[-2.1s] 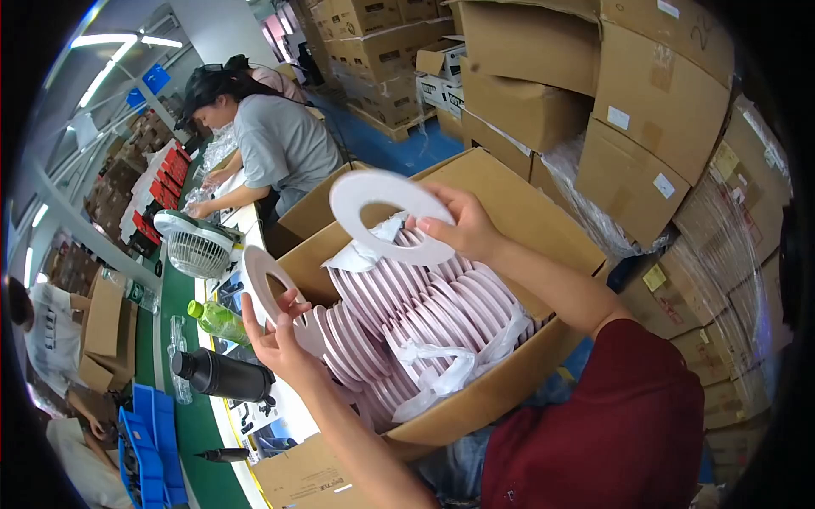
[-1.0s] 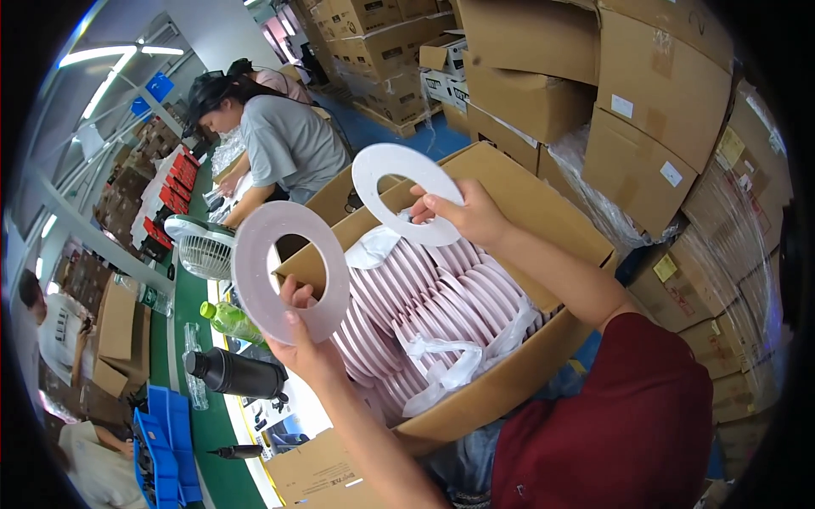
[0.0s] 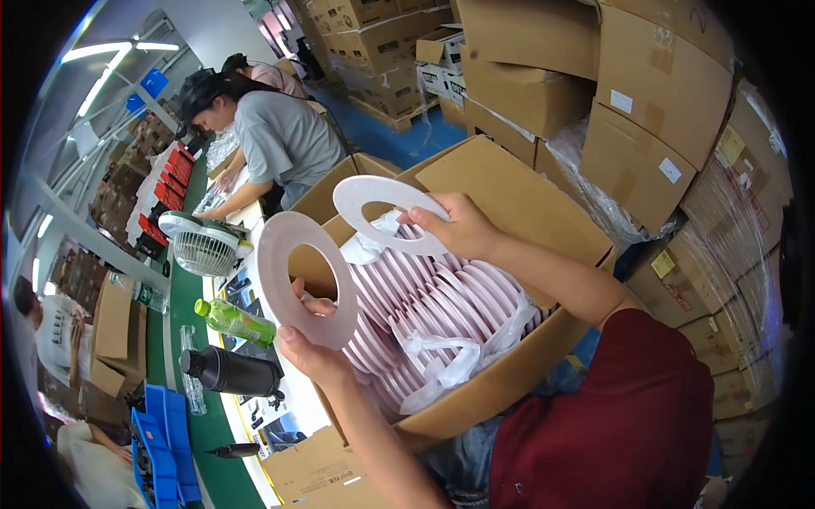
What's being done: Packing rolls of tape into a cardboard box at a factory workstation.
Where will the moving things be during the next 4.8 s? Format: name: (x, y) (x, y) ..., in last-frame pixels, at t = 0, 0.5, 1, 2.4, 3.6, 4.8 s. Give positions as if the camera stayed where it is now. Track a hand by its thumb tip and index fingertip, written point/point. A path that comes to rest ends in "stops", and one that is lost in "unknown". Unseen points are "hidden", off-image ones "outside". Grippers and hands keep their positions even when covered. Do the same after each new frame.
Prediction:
white flat ring: (307, 281) (319, 286) (304, 281) (325, 299) (311, 270) (298, 284)
white flat ring: (393, 215) (407, 216) (395, 187) (341, 248) (339, 210) (373, 243)
left hand: (286, 326)/(294, 284) (319, 295)/(311, 280) (310, 295)/(308, 291) (317, 294)/(322, 295) (323, 292)/(330, 290) (282, 289)/(299, 277)
right hand: (413, 212)/(403, 217) (417, 216)/(412, 211) (416, 203)/(408, 201) (377, 252)/(377, 239) (387, 255)/(379, 248) (428, 223)/(381, 227)

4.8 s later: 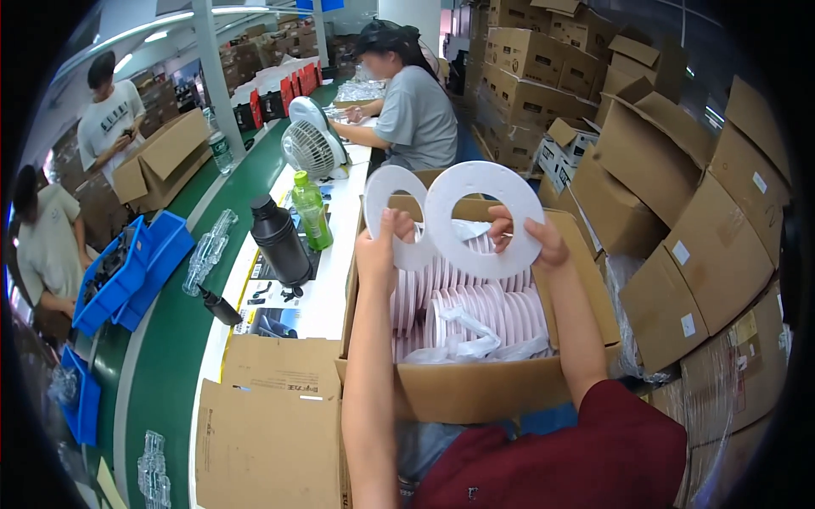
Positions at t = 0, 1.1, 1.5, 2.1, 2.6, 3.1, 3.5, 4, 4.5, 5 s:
white flat ring: (395, 216) (284, 328) (226, 387) hidden hidden hidden hidden hidden hidden hidden
white flat ring: (484, 219) (284, 328) (225, 387) (236, 378) stops
white flat ring: hidden hidden hidden hidden hidden (428, 261) (460, 237) (426, 232) (406, 200) (403, 212)
white flat ring: hidden hidden hidden hidden hidden (436, 268) (471, 240) (495, 237) (511, 214) (514, 223)
left hand: (385, 208)/(394, 214) (239, 315)/(227, 281) (213, 382)/(185, 359) (413, 312)/(389, 317) (446, 309)/(428, 318) (440, 244)/(418, 235) (462, 225)/(450, 217) (413, 198)/(416, 197) (353, 199)/(388, 198) (420, 221)/(397, 201)
right hand: (528, 229)/(491, 215) (483, 240)/(473, 233) (480, 287)/(474, 285) (467, 349)/(459, 346) (474, 355)/(468, 361) (455, 306)/(446, 292) (471, 295)/(472, 254) (524, 238)/(513, 222) (527, 231)/(527, 208) (521, 230)/(515, 216)

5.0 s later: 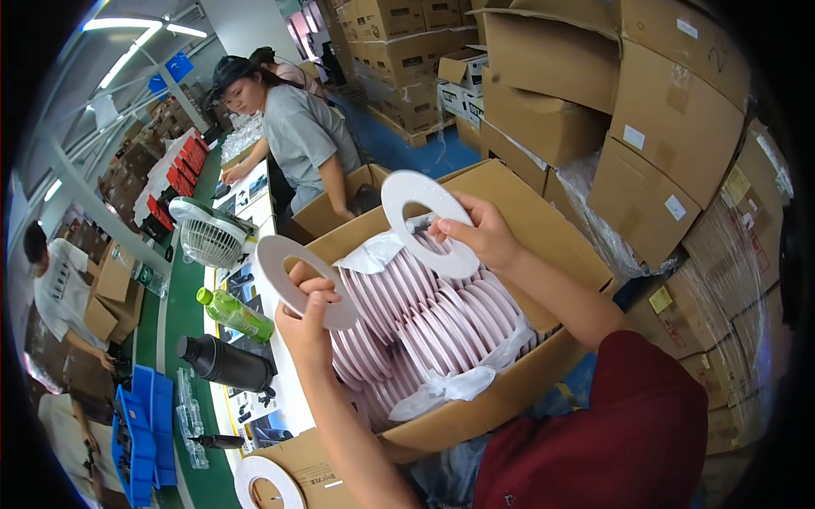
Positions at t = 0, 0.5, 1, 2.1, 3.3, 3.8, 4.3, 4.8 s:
white flat ring: (306, 282) (366, 282) (348, 296) (333, 263) (304, 278) (301, 235) (327, 261) (373, 268)
white flat ring: (430, 224) (440, 183) (444, 177) (442, 140) (382, 171) (390, 244) (394, 234) (373, 269)
left hand: (321, 292)/(300, 266) (299, 281)/(298, 264) (288, 295)/(325, 286) (339, 286)/(343, 279) (311, 280)/(322, 284) (360, 270)/(343, 252) (360, 289)/(353, 266) (294, 297)/(352, 266)
right hand: (441, 229)/(428, 212) (453, 212)/(439, 193) (447, 226)/(438, 201) (464, 171)/(454, 159) (415, 199)/(402, 189) (407, 252)/(398, 242) (410, 245)/(402, 236) (406, 235)/(405, 198)

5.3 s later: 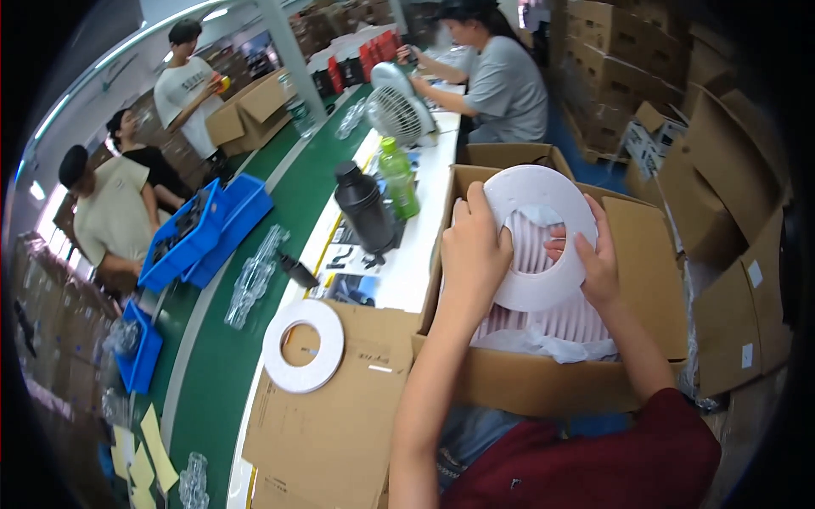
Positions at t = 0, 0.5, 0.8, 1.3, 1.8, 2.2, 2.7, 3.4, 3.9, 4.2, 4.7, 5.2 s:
white flat ring: (536, 238) (296, 336) (296, 349) hidden hidden hidden hidden hidden hidden hidden hidden hidden
white flat ring: (536, 238) (296, 336) (297, 348) (310, 342) stops
white flat ring: hidden hidden (454, 294) (459, 296) (466, 273) (562, 239) (565, 240) (564, 240) (572, 236) (580, 233) stops
white flat ring: hidden hidden hidden hidden hidden hidden hidden hidden (431, 243) (470, 157) (505, 161) (532, 199)
left hand: (495, 226)/(476, 188) (271, 329)/(254, 306) (283, 342)/(263, 326) (439, 300)/(419, 288) (430, 263)/(418, 258) (561, 276)/(559, 265) (442, 267)/(433, 266) (439, 259)/(434, 259) (415, 198)/(409, 213) (435, 148)/(437, 147) (509, 148)/(488, 128) (528, 178)/(509, 156)
right hand: (578, 233)/(585, 198) (563, 258)/(549, 239) (554, 267)/(541, 249) (539, 288)/(530, 281) (540, 286)/(532, 277) (575, 235)/(540, 240) (581, 231)/(561, 226) (584, 227)/(562, 223) (588, 226)/(566, 222) (589, 226)/(566, 222) (592, 227)/(571, 223) (598, 226)/(577, 218)

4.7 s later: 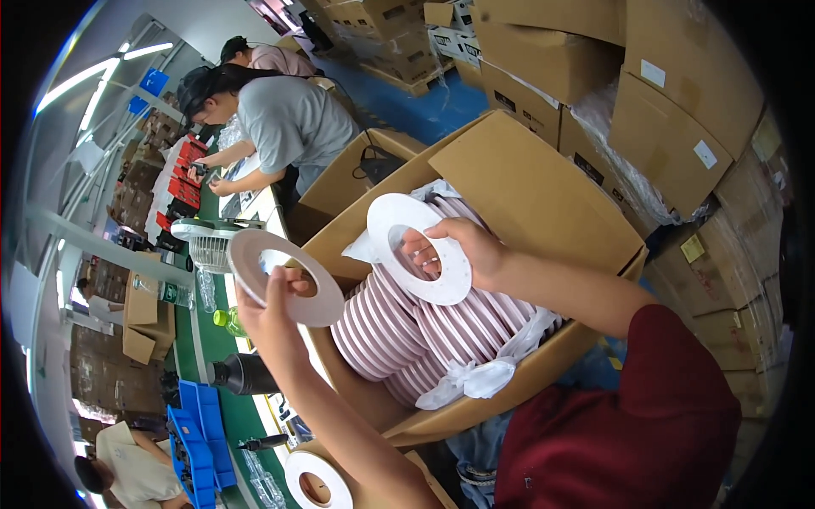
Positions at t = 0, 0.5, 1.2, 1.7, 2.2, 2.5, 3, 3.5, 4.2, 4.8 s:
white flat ring: (419, 248) (418, 241) (422, 163) (407, 192) (426, 202) (409, 168) (347, 120) (354, 159) (403, 191) (388, 222)
white flat ring: (287, 277) (343, 274) (344, 269) (340, 287) (340, 282) (332, 270) (325, 269) (326, 271) (337, 258) (323, 251)
left hand: (273, 274)/(252, 258) (317, 271)/(294, 252) (324, 287)/(312, 264) (333, 291)/(325, 269) (346, 300)/(334, 264) (336, 287)/(330, 264) (326, 281)/(326, 272) (321, 278)/(321, 272) (346, 287)/(349, 278) (345, 277)/(327, 285)
right hand: (427, 231)/(407, 240) (435, 218)/(412, 225) (440, 195)/(426, 160) (433, 208)/(425, 197) (440, 209)/(436, 206) (445, 187)/(442, 181) (406, 169)/(391, 160) (414, 179)/(401, 170) (437, 210)/(434, 200) (424, 234)/(421, 223)

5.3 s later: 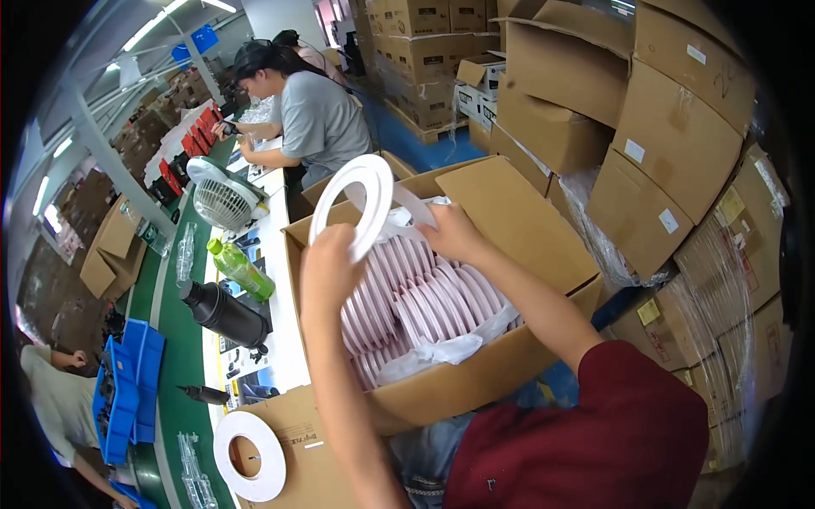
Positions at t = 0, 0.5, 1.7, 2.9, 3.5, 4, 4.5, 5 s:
white flat ring: (401, 207) (399, 179) (386, 238) (249, 469) (253, 421) stops
white flat ring: (352, 210) (297, 212) (387, 239) (254, 472) hidden hidden hidden hidden
white flat ring: hidden hidden hidden hidden hidden (406, 326) (356, 248) (398, 238)
left hand: (357, 235)/(342, 238) (307, 229)/(310, 236) (367, 246)/(361, 242) (238, 463)/(215, 457) (243, 399)/(218, 382) (424, 334)/(408, 362) (342, 239)/(352, 252) (430, 299)/(408, 269)
right hand: (421, 225)/(419, 215) (427, 209)/(425, 198) (416, 224)/(424, 197) (414, 284)/(395, 240) (406, 286)/(407, 286) (413, 286)/(406, 277) (393, 258)/(381, 255) (406, 233)/(392, 235)

